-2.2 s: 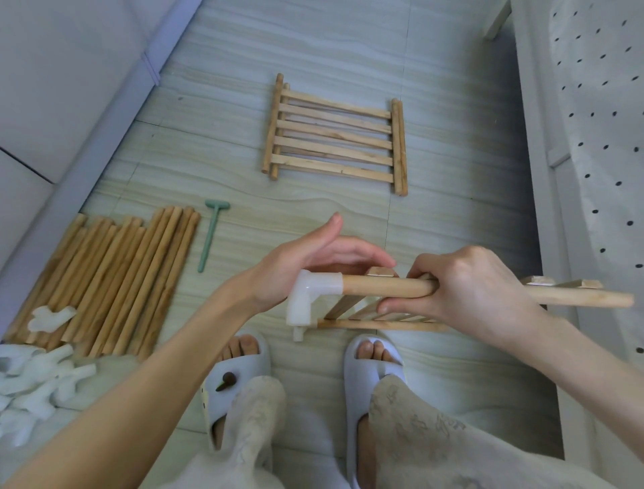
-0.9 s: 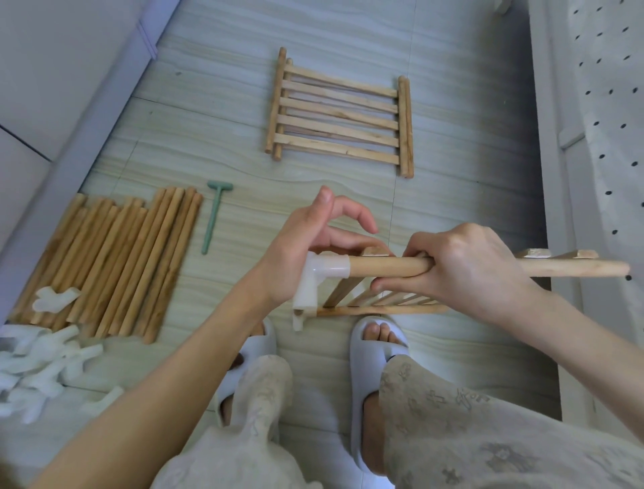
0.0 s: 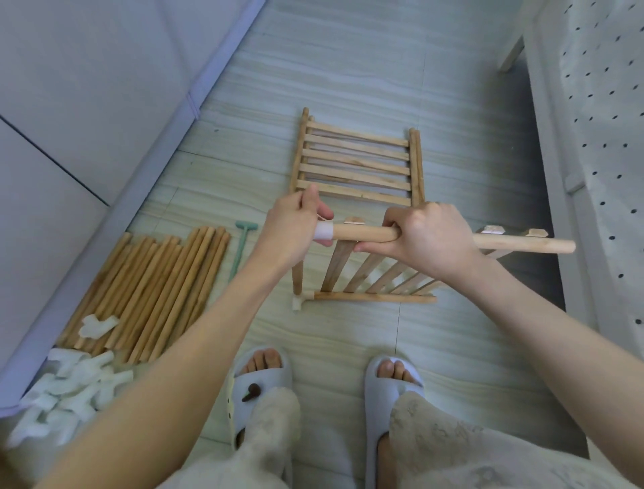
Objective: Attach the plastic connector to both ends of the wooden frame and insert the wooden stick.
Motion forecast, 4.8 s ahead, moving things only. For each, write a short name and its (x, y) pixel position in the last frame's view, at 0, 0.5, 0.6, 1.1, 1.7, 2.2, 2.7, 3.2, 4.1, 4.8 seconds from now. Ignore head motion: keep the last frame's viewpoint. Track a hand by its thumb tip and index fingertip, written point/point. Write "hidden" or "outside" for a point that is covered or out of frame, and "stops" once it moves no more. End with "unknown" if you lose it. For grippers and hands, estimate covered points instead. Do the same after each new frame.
slatted wooden frame: (392, 267) (352, 220) (358, 216) (384, 240) (405, 231) (401, 254) (362, 270) (296, 249) (360, 297) (398, 315)
white plastic connector: (319, 231) (245, 215) (243, 254) (273, 287) (284, 297) (282, 307) (266, 300) (218, 275) (270, 304) (295, 316)
white plastic connector: (98, 326) (98, 326) (98, 326) (98, 326) (98, 326) (98, 326) (98, 326) (83, 322) (192, 249) (252, 237)
left hand: (309, 179)/(329, 212) (263, 170)/(266, 202) (256, 209)/(270, 227) (278, 245)/(297, 256) (310, 156)/(314, 138) (320, 190)/(326, 158) (248, 235)/(249, 205) (123, 340)/(108, 307) (176, 213)/(196, 230) (231, 219)/(243, 221)
right hand: (352, 241)/(397, 242) (396, 174)/(420, 163) (385, 141)/(403, 158) (337, 165)/(358, 177) (312, 204)/(324, 210) (304, 231)/(314, 237) (293, 205)/(300, 205) (220, 199)/(222, 193) (297, 243)/(296, 241) (321, 255)/(314, 249)

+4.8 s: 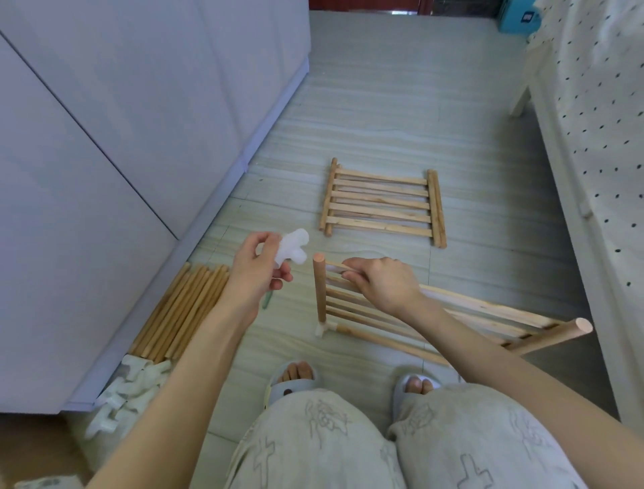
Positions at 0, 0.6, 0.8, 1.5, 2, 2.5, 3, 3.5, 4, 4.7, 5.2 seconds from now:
slatted wooden frame: (413, 318) (414, 319) (415, 320) (414, 314) (411, 311) (416, 311) (415, 313) (417, 314) (413, 307) (411, 308) (409, 297)
white plastic connector: (291, 247) (301, 234) (305, 232) (315, 224) (321, 223) (325, 221) (324, 224) (309, 227) (314, 229) (306, 229) (313, 206)
left hand: (275, 235)/(284, 237) (293, 233)/(306, 252) (294, 227)/(312, 244) (305, 227)/(318, 229) (323, 237)/(310, 225) (324, 236)/(322, 198) (325, 240)/(315, 213) (313, 239)/(312, 212) (324, 232)/(316, 209) (328, 239)/(317, 221) (326, 209)/(315, 197)
right hand: (345, 266)/(339, 264) (345, 264)/(342, 263) (346, 265)/(341, 263) (346, 258)/(343, 259) (348, 252)/(343, 252) (347, 255)/(343, 255) (346, 256)/(340, 249) (348, 256)/(340, 252) (355, 239)/(346, 243) (348, 247)/(338, 249) (351, 243)/(339, 243)

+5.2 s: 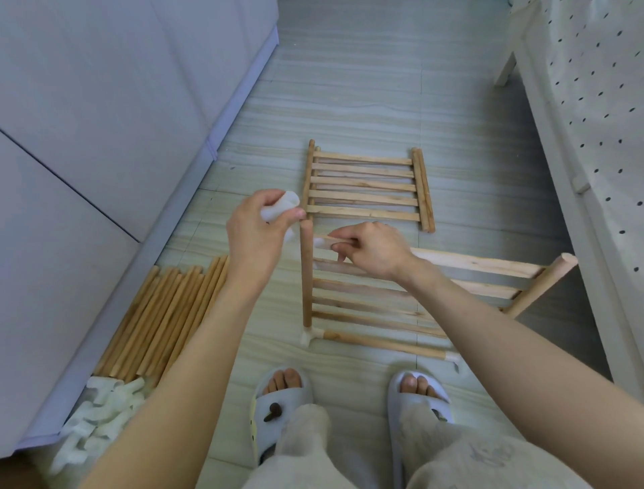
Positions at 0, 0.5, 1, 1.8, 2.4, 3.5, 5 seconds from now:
slatted wooden frame: (401, 297) (398, 302) (401, 309) (400, 314) (406, 313) (413, 326) (378, 289)
white plastic connector: (283, 207) (296, 205) (317, 220) (316, 236) (306, 249) (299, 244) (309, 257)
left hand: (301, 205)/(288, 191) (311, 207)/(301, 192) (324, 212)/(331, 209) (303, 225)/(324, 225) (286, 203)/(285, 237) (308, 219)/(306, 250) (315, 273)/(314, 251)
right hand: (333, 241)/(320, 240) (333, 245)/(320, 243) (332, 253)/(320, 249) (332, 261)/(321, 250) (324, 260)/(319, 262) (307, 261)/(306, 244) (289, 225)/(308, 248)

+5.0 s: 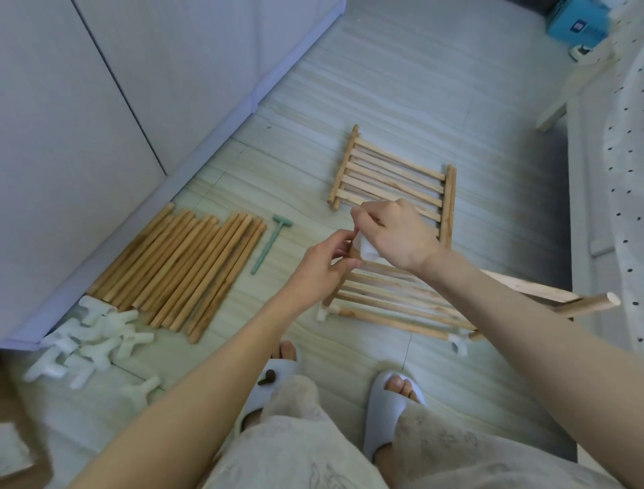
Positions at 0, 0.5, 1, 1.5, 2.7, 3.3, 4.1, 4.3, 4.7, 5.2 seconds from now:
slatted wooden frame: (423, 294) (387, 284) (381, 262) (383, 265) (405, 287) (405, 287) (399, 288) (399, 289) (407, 286) (406, 285)
white plastic connector: (324, 311) (324, 311) (324, 311) (324, 311) (324, 311) (324, 311) (324, 311) (324, 311) (324, 311) (319, 295)
white plastic connector: (366, 245) (329, 204) (324, 169) (320, 169) (323, 203) (326, 197) (322, 207) (321, 208) (322, 205) (310, 196)
round wooden stick: (221, 275) (221, 275) (230, 261) (244, 244) (458, 107) (482, 256) (464, 248) (464, 256) (457, 246) (453, 234)
left hand: (357, 260)/(364, 240) (314, 231)/(317, 211) (221, 293)/(224, 280) (242, 258)/(238, 254) (335, 186)/(330, 191) (331, 173)/(328, 186) (328, 183)/(325, 193) (327, 183)/(325, 193) (331, 184)/(330, 192) (435, 229)/(412, 221)
right hand: (355, 207)/(370, 236) (341, 224)/(333, 207) (334, 195)/(331, 186) (334, 195)/(324, 181) (472, 64)/(457, 79) (416, 231)/(424, 242) (386, 224)/(387, 227) (387, 226)/(384, 226) (402, 234)/(404, 222) (508, 304)/(509, 302)

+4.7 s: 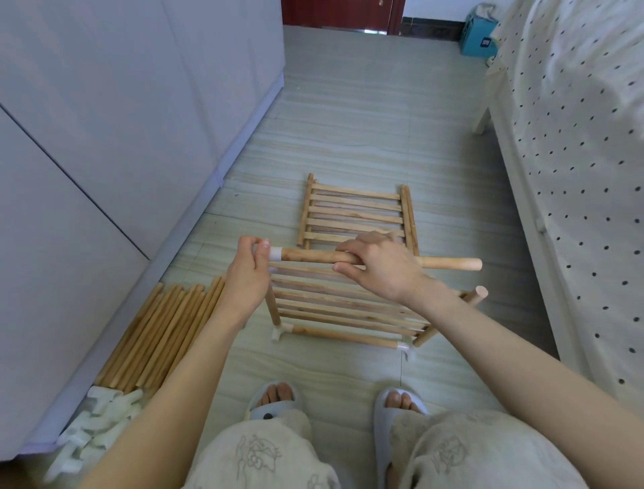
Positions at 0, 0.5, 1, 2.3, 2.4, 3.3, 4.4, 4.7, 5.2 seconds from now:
slatted wooden frame: (357, 302) (363, 302) (371, 305) (343, 304) (342, 297) (330, 274) (330, 274) (330, 274) (336, 280)
white plastic connector: (280, 330) (277, 330) (282, 330) (270, 339) (266, 340) (268, 333) (268, 333) (268, 333) (274, 344)
white plastic connector: (273, 253) (251, 249) (243, 251) (267, 228) (268, 226) (284, 217) stops
round wooden stick: (378, 259) (367, 249) (354, 264) (370, 245) (372, 233) (336, 222) (336, 222) (336, 222) (345, 221)
white plastic connector: hidden hidden hidden (157, 467) (157, 467) (157, 467) (238, 329) (294, 262) (353, 274)
left hand: (264, 237)/(268, 243) (357, 250)/(344, 247) (426, 278)/(404, 260) (272, 269)/(283, 239) (261, 272)/(272, 240) (231, 392)/(232, 370) (246, 330)/(245, 317) (297, 269)/(294, 258) (294, 276)/(285, 256)
right hand: (332, 261)/(337, 250) (450, 296)/(453, 294) (452, 286)/(466, 301) (338, 305)/(325, 268) (312, 283)/(307, 247) (290, 345)/(292, 328) (272, 294)/(271, 307) (298, 250)/(296, 258) (355, 266)/(354, 266)

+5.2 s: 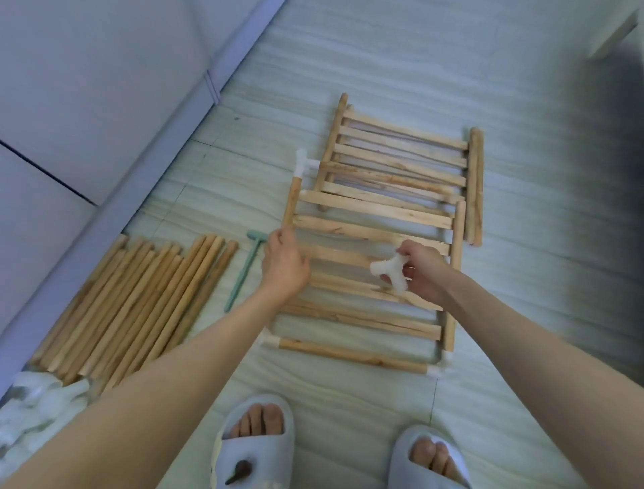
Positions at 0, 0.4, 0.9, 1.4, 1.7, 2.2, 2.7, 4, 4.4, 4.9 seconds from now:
slatted wooden frame: (362, 267) (367, 264) (387, 280) (411, 393) (417, 415) (411, 422) (393, 437) (394, 440) stops
white plastic connector: (268, 338) (268, 339) (268, 346) (250, 426) hidden hidden hidden hidden hidden hidden
white plastic connector: (303, 163) (308, 161) (305, 139) (264, 221) (228, 250) (203, 270) (166, 298) (157, 302) stops
round wooden stick: (388, 179) (391, 179) (440, 162) (473, 245) (456, 273) (429, 270) (410, 286) (406, 292) stops
white plastic connector: (391, 269) hidden hidden hidden hidden outside outside outside outside outside
left hand: (303, 255)/(292, 222) (290, 252)/(286, 242) (289, 266)/(286, 246) (236, 277)/(261, 210) (427, 310)/(443, 246) (454, 308)/(467, 267) (425, 324)/(437, 280) (414, 333)/(435, 290) stops
right hand: (396, 253)/(393, 254) (415, 250)/(407, 240) (435, 210)/(423, 202) (458, 291)/(433, 277) (499, 362)/(467, 356) outside outside outside outside outside

